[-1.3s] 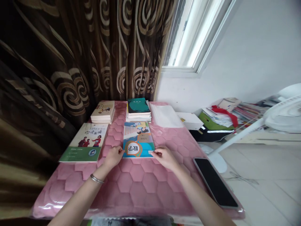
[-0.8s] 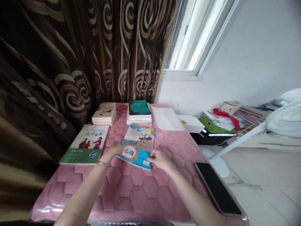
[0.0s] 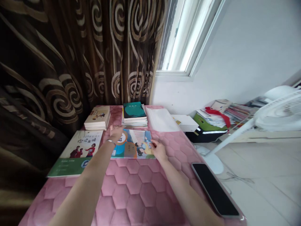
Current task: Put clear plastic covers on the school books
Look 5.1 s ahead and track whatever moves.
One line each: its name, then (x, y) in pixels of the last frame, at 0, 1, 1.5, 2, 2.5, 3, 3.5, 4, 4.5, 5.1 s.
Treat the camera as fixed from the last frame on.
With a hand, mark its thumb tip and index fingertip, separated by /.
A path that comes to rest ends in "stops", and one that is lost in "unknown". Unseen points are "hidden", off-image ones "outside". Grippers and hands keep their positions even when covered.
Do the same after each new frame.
blue math textbook: (132, 144) (131, 145) (130, 146) (131, 145) (131, 146) (131, 146) (131, 147) (128, 151) stops
right hand: (151, 144)/(149, 140) (131, 159)/(130, 157) (138, 159)/(137, 159) (152, 158)/(150, 158) (156, 158)/(150, 158) (141, 142)/(138, 138) (135, 135)/(137, 133) (142, 153)/(145, 158) (142, 154)/(145, 157) (140, 162)/(144, 169)

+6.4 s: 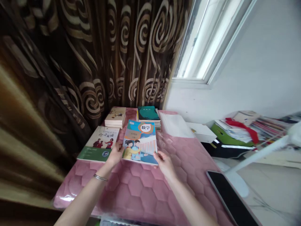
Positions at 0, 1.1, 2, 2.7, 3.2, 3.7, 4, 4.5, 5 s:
blue math textbook: (140, 141) (102, 144) (100, 145) (100, 145) (100, 144) (99, 144) stops
left hand: (125, 146)/(123, 144) (83, 151)/(84, 148) (78, 155)/(80, 154) (77, 158)/(79, 158) (77, 157)/(79, 158) (99, 155)/(100, 147) (101, 154)/(103, 147) (143, 154)/(144, 147) (143, 154)/(144, 148)
right hand: (153, 151)/(152, 153) (110, 153)/(112, 148) (110, 153)/(112, 146) (108, 158)/(106, 154) (109, 158)/(106, 154) (109, 158)/(107, 153) (135, 164)/(131, 158) (167, 147)/(163, 147) (168, 131)/(169, 126)

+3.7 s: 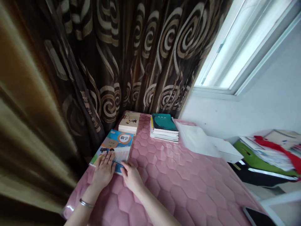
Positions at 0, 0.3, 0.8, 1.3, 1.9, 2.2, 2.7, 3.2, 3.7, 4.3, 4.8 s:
clear plastic book cover: hidden hidden (203, 136) (202, 135) (200, 135) (208, 164) (184, 175) (182, 173) (181, 173) (174, 170) (171, 169)
left hand: (113, 163)/(114, 154) (116, 162)/(118, 154) (160, 168)/(161, 160) (160, 168)/(162, 161) (160, 168)/(162, 161) (154, 160)/(157, 157) (184, 191)/(185, 185) (198, 208)/(197, 202) (162, 174)/(161, 178) (132, 179)/(129, 178) (184, 195)/(177, 172)
right hand: (123, 168)/(121, 161) (152, 180)/(148, 172) (191, 165)/(185, 164) (188, 145)/(190, 138) (212, 143)/(207, 142) (192, 170)/(183, 162) (197, 169)/(193, 169) (194, 169)/(190, 172) (189, 170)/(187, 166) (201, 176)/(199, 165) (205, 179)/(198, 173)

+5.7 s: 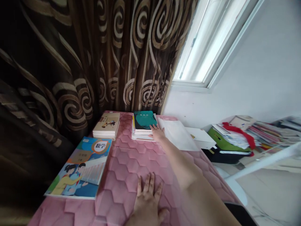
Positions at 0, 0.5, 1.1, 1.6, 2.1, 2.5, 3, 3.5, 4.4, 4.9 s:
clear plastic book cover: (145, 175) (145, 175) (144, 176) (144, 175) (145, 178) (146, 181) (149, 182) stops
teal paperback book: (145, 120) (146, 120) (145, 122) (145, 129) (151, 134) (176, 188) (175, 187) (176, 189) (178, 193) (177, 192)
left hand: (166, 211)/(162, 182) (164, 208)/(162, 181) (167, 206)/(162, 181) (165, 206)/(163, 181) (167, 208)/(162, 182) (164, 211)/(162, 186) (152, 205)/(149, 182) (157, 214)/(150, 184) (159, 223)/(152, 188) (158, 220)/(152, 187)
right hand: (150, 134)/(149, 126) (152, 131)/(150, 131) (151, 136)/(148, 134) (153, 133)/(155, 135) (159, 138)/(160, 139) (196, 201)/(194, 205) (191, 199)/(187, 196) (191, 200)/(186, 189) (194, 204)/(188, 200) (193, 199)/(188, 191)

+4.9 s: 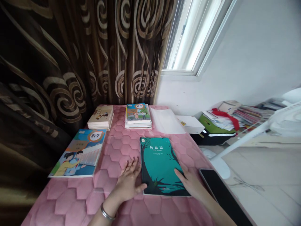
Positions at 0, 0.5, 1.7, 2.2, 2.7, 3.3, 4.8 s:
clear plastic book cover: (139, 162) (138, 162) (136, 158) (140, 155) (141, 156) (139, 157) (139, 155)
teal paperback book: (162, 165) (162, 165) (160, 183) (146, 189) (145, 190) (144, 189) (142, 189)
left hand: (146, 186)/(142, 164) (146, 184)/(141, 161) (143, 165)/(139, 156) (141, 165)/(142, 157) (141, 165)/(143, 156) (116, 157)/(120, 154) (114, 177)/(115, 171)
right hand: (175, 170)/(174, 165) (174, 169)/(175, 172) (169, 191)/(165, 189) unknown

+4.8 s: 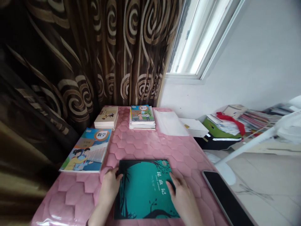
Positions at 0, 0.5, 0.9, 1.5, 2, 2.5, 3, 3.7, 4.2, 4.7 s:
left hand: (119, 174)/(120, 169) (119, 174)/(118, 172) (118, 174)/(119, 170) (119, 166)/(118, 165) (119, 168)/(118, 172) (118, 171)/(119, 175) (119, 170)/(123, 161) (122, 169)/(126, 163) (120, 168)/(118, 175) (121, 144)/(121, 145)
right hand: (169, 180)/(168, 173) (169, 180)/(168, 173) (169, 181)/(169, 174) (169, 182)/(170, 174) (170, 183)/(169, 174) (170, 182)/(168, 174) (163, 194)/(160, 180) (142, 213)/(139, 205) (147, 170)/(142, 166) (129, 169)/(126, 156)

